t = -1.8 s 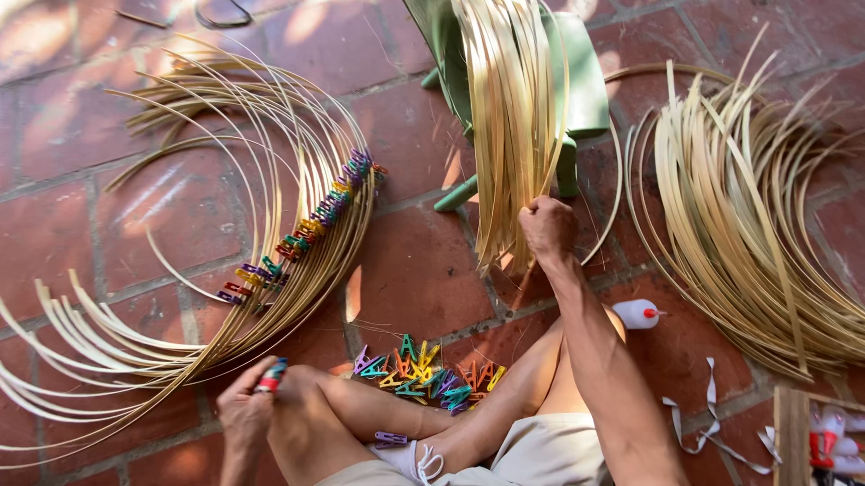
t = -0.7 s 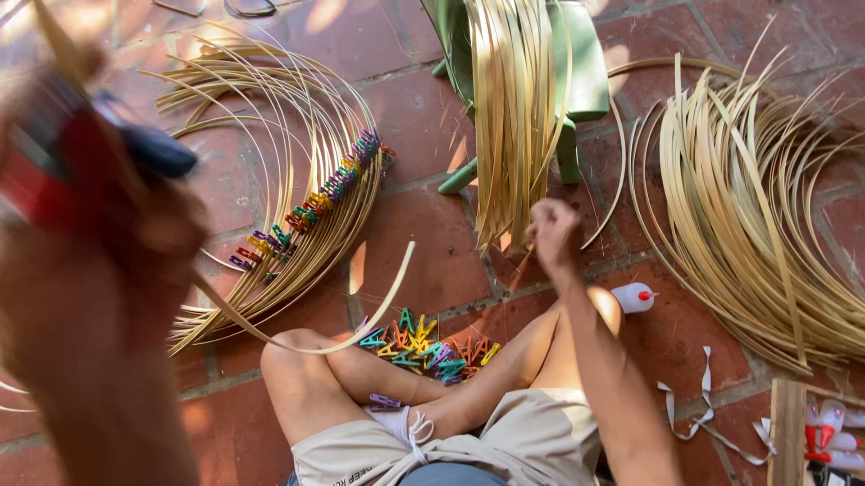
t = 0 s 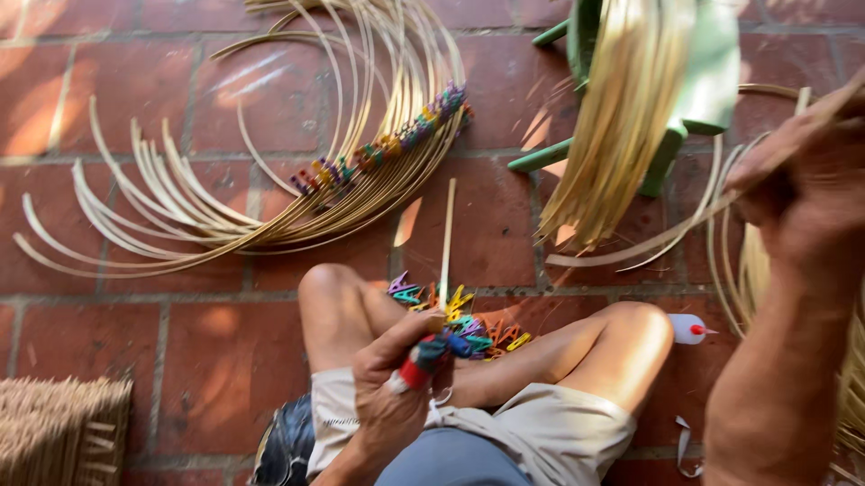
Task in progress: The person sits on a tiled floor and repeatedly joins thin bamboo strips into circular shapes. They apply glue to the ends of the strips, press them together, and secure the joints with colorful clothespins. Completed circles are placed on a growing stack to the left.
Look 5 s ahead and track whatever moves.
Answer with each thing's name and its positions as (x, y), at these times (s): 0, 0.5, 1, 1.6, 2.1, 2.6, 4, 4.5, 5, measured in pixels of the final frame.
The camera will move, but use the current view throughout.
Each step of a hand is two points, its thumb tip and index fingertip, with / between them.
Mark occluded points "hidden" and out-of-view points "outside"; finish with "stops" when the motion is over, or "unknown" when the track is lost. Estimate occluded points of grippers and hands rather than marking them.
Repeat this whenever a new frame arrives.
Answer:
white glue bottle with red nozzle: (685, 329) (685, 329) (685, 329) (685, 329) (685, 329) (685, 329) (641, 367) (641, 368) (640, 344)
thin bamboo strip: (445, 277) (417, 284) (413, 279) (414, 284) (434, 303) (457, 305) (435, 309) stops
thin bamboo strip: (737, 193) (487, 168) (466, 181) (483, 183) (490, 203) (467, 207) (493, 206) (490, 208) (484, 204)
left hand: (427, 347)/(436, 320) (428, 357)/(428, 325) (418, 349)/(419, 325) (431, 352)/(433, 329) (477, 407)/(476, 337) (482, 401)/(477, 343) (507, 408)/(511, 343) (505, 405)/(510, 340) (495, 406)/(497, 341)
right hand: (761, 133)/(752, 144) (503, 47)/(496, 65) (489, 60)/(478, 88) (452, 320)/(447, 243) (493, 378)/(474, 268) (699, 343)/(736, 341) (636, 406)/(624, 336) (649, 413)/(614, 347) (637, 376)/(644, 317)

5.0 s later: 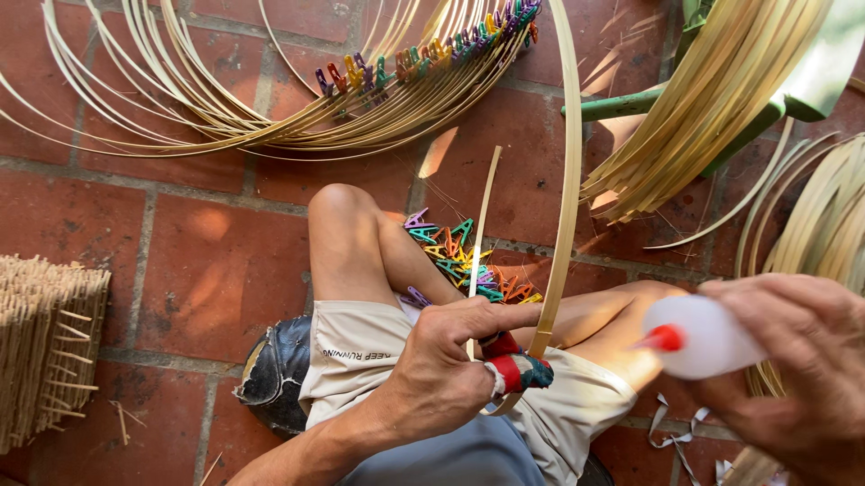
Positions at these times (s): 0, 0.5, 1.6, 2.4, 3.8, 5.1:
white glue bottle with red nozzle: (703, 337) (688, 324) (700, 323) stops
thin bamboo strip: (477, 257) (501, 287) (485, 270) (483, 292) (471, 275) outside
thin bamboo strip: (573, 149) (493, 139) (571, 159) (539, 152) (636, 155) hidden
orange clothespin: hidden hidden (557, 370) (520, 352) (556, 397) hidden
left hand: (536, 376)/(551, 308) (475, 357)/(482, 308) (500, 384)/(525, 337) (477, 377)/(495, 328) (501, 396)/(513, 372) outside
right hand: (687, 368)/(726, 312) (665, 312)/(701, 318) (580, 396)/(556, 353) (543, 273)/(535, 267) (536, 374)/(520, 343) (576, 282)/(582, 269)

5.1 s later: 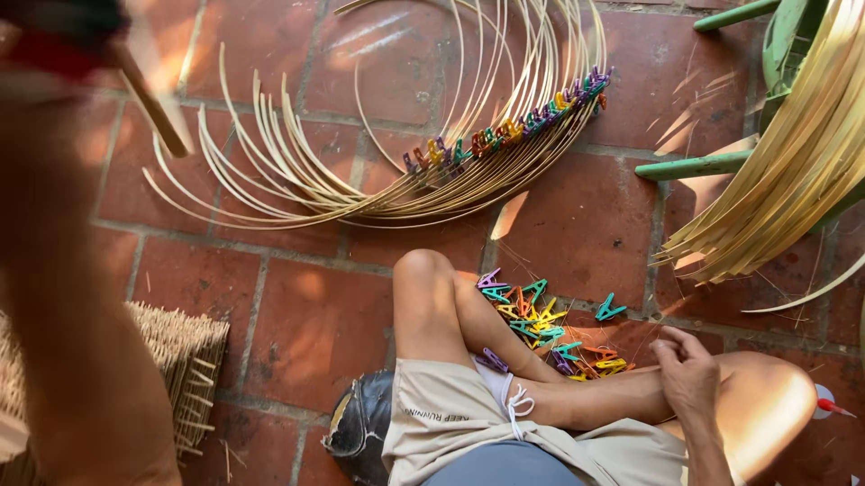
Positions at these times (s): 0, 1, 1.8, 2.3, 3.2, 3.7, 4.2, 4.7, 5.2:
white glue bottle with red nozzle: (822, 401) (822, 401) (822, 401) (822, 401) (822, 401) (822, 401) (822, 401) (822, 401) (794, 394)
thin bamboo strip: hidden (819, 129) (512, 227) (647, 362) (602, 298) (594, 296) (617, 317) (646, 306) (628, 360)
thin bamboo strip: hidden hidden hidden (806, 103) (725, 163) (729, 175) (773, 189) (651, 236) (680, 233)
left hand: (139, 44)/(134, 38) (370, 189)/(369, 174) outside (594, 317)/(615, 270) (584, 381)/(592, 338) (564, 373)/(577, 341) (601, 402)/(629, 377) (600, 468)/(616, 411) (627, 453)/(637, 401)
right hand: (661, 344)/(667, 329) (718, 202)/(718, 207) (559, 345)/(564, 333) (703, 188)/(704, 194) (650, 301)/(648, 276) (631, 340)/(632, 292) (654, 388)/(660, 308) (698, 436)/(708, 383) (763, 375)/(823, 389)

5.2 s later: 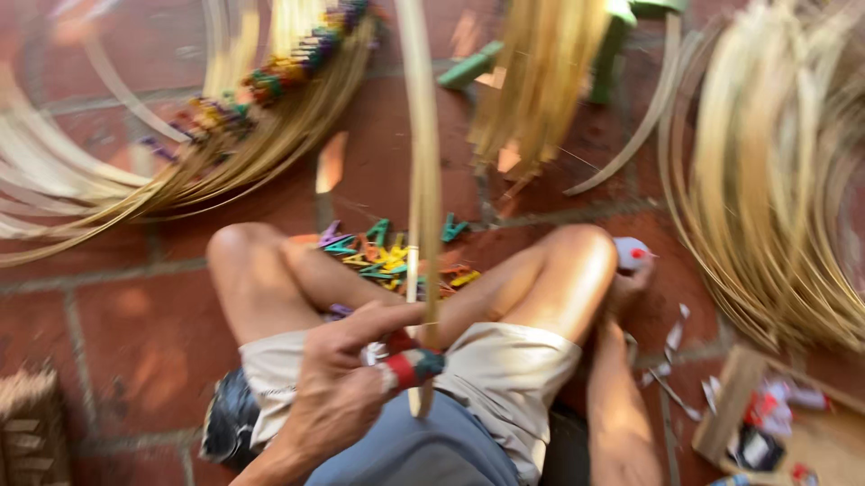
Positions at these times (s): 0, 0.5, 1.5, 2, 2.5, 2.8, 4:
white glue bottle with red nozzle: (631, 252) (645, 280) (581, 319) (690, 225) (635, 262) stops
thin bamboo strip: (412, 277) (375, 260) (346, 266) (353, 258) (380, 285) (398, 223) (353, 259)
thin bamboo strip: (423, 135) (428, 134) (423, 126) (408, 125) (384, 136) (379, 140) (394, 135)
teal clothespin: (453, 228) (453, 228) (453, 228) (453, 228) (453, 228) (453, 228) (381, 348)
left hand: (423, 364)/(428, 313) (435, 360)/(436, 301) (428, 360)/(445, 304) (416, 357)/(420, 299) (391, 362)/(391, 308) (389, 366)/(391, 319) (389, 381)/(396, 329)
right hand: (604, 244)/(650, 241) (637, 310)/(658, 250) (584, 363)/(539, 302) (650, 256)/(693, 214) (627, 272)/(659, 274) (495, 250)/(493, 241) (438, 370)/(406, 334)

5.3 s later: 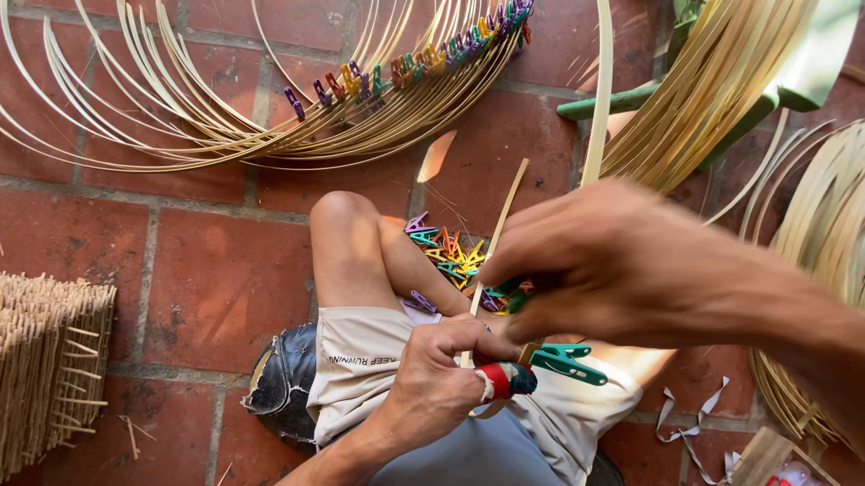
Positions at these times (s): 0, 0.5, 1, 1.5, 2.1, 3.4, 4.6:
thin bamboo strip: (599, 128) (567, 122) (328, 323) outside hidden hidden hidden
thin bamboo strip: hidden hidden hidden hidden hidden (751, 83) (467, 267)
teal clothespin: (568, 362) (541, 353) (320, 142) outside hidden hidden hidden
green clothespin: (511, 292) (454, 323) (245, 105) outside (295, 100) (299, 94) (299, 94)
left hand: (512, 376)/(517, 360) (482, 363)/(494, 347) outside outside/(97, 9) (299, 129)/(300, 124) (513, 197)/(529, 189) outside
right hand: (522, 329)/(496, 286) (546, 313)/(510, 202) (636, 283)/(640, 275) (613, 295)/(622, 286) (608, 288)/(616, 278) (692, 161)/(688, 163) (560, 107)/(560, 106)

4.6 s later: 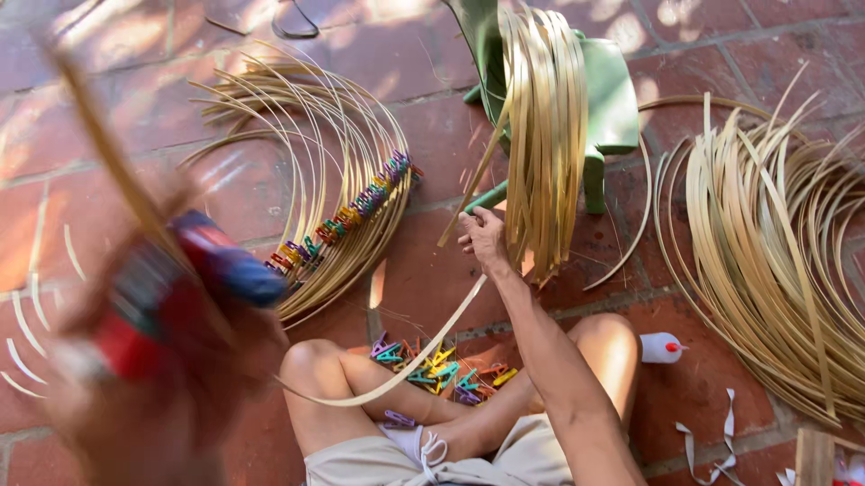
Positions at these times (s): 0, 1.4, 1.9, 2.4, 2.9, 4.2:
white glue bottle with red nozzle: (660, 348) (660, 348) (660, 348) (660, 348) (660, 348) (621, 395)
thin bamboo strip: (304, 394) hidden hidden (446, 352) outside (434, 358)
thin bamboo strip: (495, 142) (425, 203) (441, 206) (443, 251) (468, 261) (488, 243)
left hand: (124, 289)/(187, 218) (409, 405)/(405, 364) (410, 407)/(411, 375) (456, 453)/(445, 397) (486, 455)/(485, 396) (494, 454)/(493, 375)
right hand: (460, 212)/(461, 210) (420, 279)/(420, 265) (429, 342)/(425, 289) (462, 415)/(446, 349) (678, 345)/(690, 338) (630, 439)/(607, 363)

